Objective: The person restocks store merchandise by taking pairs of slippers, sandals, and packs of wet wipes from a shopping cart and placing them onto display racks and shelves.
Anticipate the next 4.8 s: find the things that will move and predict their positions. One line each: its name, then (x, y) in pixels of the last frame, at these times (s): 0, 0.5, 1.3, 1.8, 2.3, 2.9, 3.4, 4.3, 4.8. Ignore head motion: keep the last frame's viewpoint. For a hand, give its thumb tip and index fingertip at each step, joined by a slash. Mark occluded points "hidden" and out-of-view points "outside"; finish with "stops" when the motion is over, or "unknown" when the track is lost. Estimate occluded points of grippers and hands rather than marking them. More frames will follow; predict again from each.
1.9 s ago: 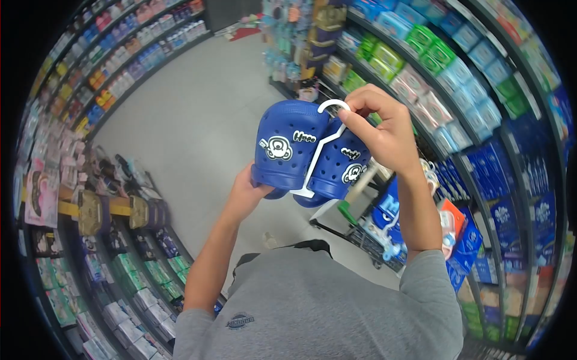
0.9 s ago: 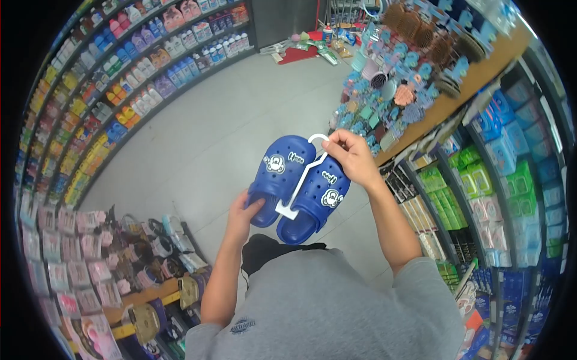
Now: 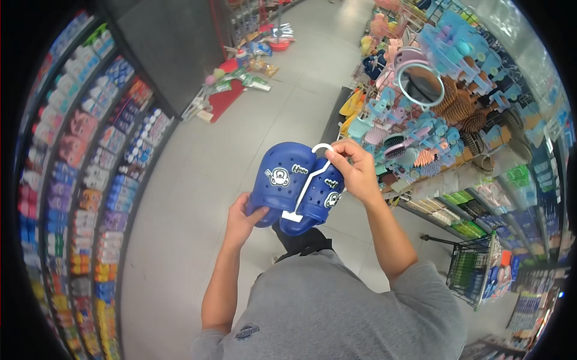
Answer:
blue clogs with monkey charms on a white hanger: (296, 187) (285, 30) (314, 11) (335, 18) (345, 34) (344, 59) (364, 65) (369, 67) (367, 79)
left hand: (267, 208)/(262, 198) (257, 69)/(255, 67) (297, 19)/(301, 19) (320, 26)/(324, 28) (333, 39)/(339, 44) (334, 62)/(340, 69) (347, 72)/(353, 76) (354, 75)/(359, 77) (351, 79)/(354, 82)
right hand: (328, 155)/(331, 156) (314, 46)/(315, 52) (344, 22)/(342, 25) (356, 36)/(354, 39) (357, 53)/(355, 56) (359, 78)/(357, 82) (380, 81)/(380, 84) (387, 81)/(392, 86) (344, 89)/(342, 94)

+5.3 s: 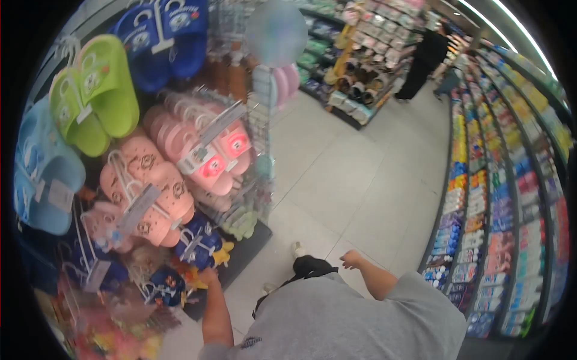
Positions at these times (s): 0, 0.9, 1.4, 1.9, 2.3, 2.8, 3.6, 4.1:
left hand: (208, 261)/(207, 265) (296, 239)/(295, 243) (293, 170)/(297, 178) (289, 107)/(290, 112) (273, 106)/(275, 109) (249, 112)/(253, 113) (172, 49)/(171, 53) (163, 55)/(162, 59)
right hand: (340, 259)/(342, 261) (350, 179)/(350, 181) (340, 134)/(340, 137) (358, 132)/(356, 134) (318, 82)/(318, 84) (274, 75)/(276, 77) (186, 43)/(186, 45) (180, 43)/(181, 45)

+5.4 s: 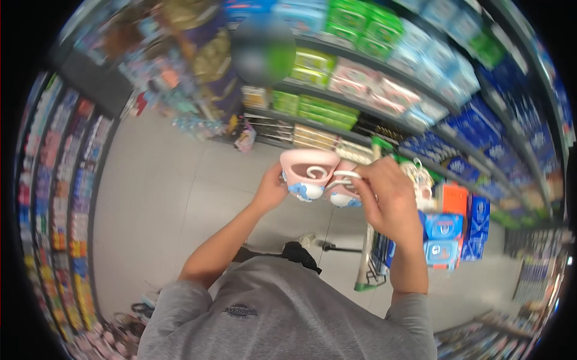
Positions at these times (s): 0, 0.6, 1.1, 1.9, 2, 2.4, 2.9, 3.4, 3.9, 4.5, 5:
pink slippers with blue sharks on a white hanger: (323, 178) (124, 200) (98, 146) (100, 84) (102, 77) (114, 56) (147, 20) (168, 6) (176, 1) outside outside
left hand: (295, 182)/(295, 165) (130, 221)/(126, 215) (94, 159)/(94, 155) (100, 87)/(102, 83) (101, 84)/(106, 79) (112, 65)/(117, 62) (143, 25)/(149, 23) (169, 7)/(175, 6) outside outside outside
right hand: (357, 182)/(362, 178) (112, 185)/(114, 182) (98, 141)/(100, 139) (97, 73)/(99, 72) (100, 66)/(102, 65) (114, 42)/(116, 43) (151, 9)/(152, 10) outside outside outside outside

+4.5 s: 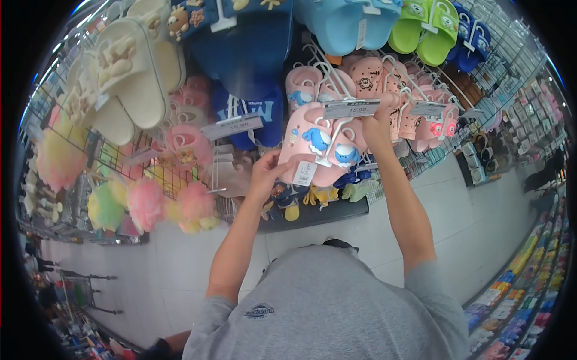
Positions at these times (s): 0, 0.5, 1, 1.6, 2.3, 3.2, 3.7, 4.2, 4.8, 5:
pink slippers with blue sharks on a white hanger: (323, 146) (313, 117) (315, 117) (317, 113) stops
left hand: (290, 164)/(288, 152) (286, 138)/(282, 129) (298, 142)/(291, 134) (326, 225)/(324, 218) (424, 203)/(420, 200) (452, 140)/(448, 141) (433, 113)/(431, 115) (403, 92)/(401, 94) (381, 26)/(375, 25) (376, 24)/(369, 23)
right hand: (358, 103)/(354, 104) (337, 72)/(334, 73) (335, 79)/(334, 73) (382, 235)/(384, 236) (447, 242)/(445, 243) (470, 212)/(470, 214) (469, 111)/(468, 113) (430, 76)/(430, 78) (397, 28)/(397, 30) (391, 29)/(391, 31)

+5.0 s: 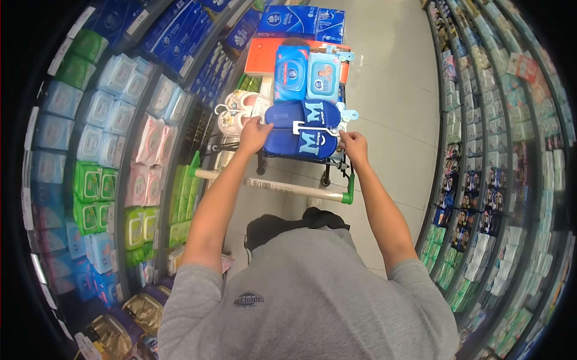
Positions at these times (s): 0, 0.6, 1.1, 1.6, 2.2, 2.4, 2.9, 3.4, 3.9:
blue slippers with letter M on a white hanger: (301, 130) (302, 128) (287, 110) (191, 216) outside outside outside outside (147, 353)
left hand: (272, 125)/(258, 118) (269, 117)/(269, 113) (255, 129)/(254, 119) (221, 242)/(206, 227) outside outside outside outside (147, 356)/(147, 355)
right hand: (342, 133)/(345, 136) (346, 125)/(345, 129) (311, 92)/(315, 92) (146, 269)/(141, 271) outside outside outside outside (139, 359)/(140, 357)

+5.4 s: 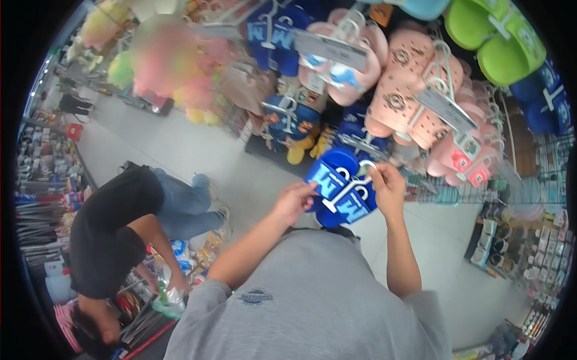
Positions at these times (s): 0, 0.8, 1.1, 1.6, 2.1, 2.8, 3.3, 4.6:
blue slippers with letter M on a white hanger: (341, 189) (265, 144) (232, 99) (248, 52) (252, 49) (260, 47) (268, 52) hidden
left hand: (313, 183)/(313, 188) (230, 143)/(233, 147) (200, 98)/(204, 100) (216, 45)/(223, 49) (220, 46)/(225, 47) (229, 51)/(239, 52) (331, 193)/(331, 191) (449, 205)/(444, 205)
right hand: (371, 169)/(371, 171) (280, 103)/(283, 105) (250, 55)/(255, 60) (266, 7)/(270, 12) (265, 4)/(267, 5) (269, 32)/(276, 31) (345, 310)/(345, 310) (457, 271)/(456, 273)

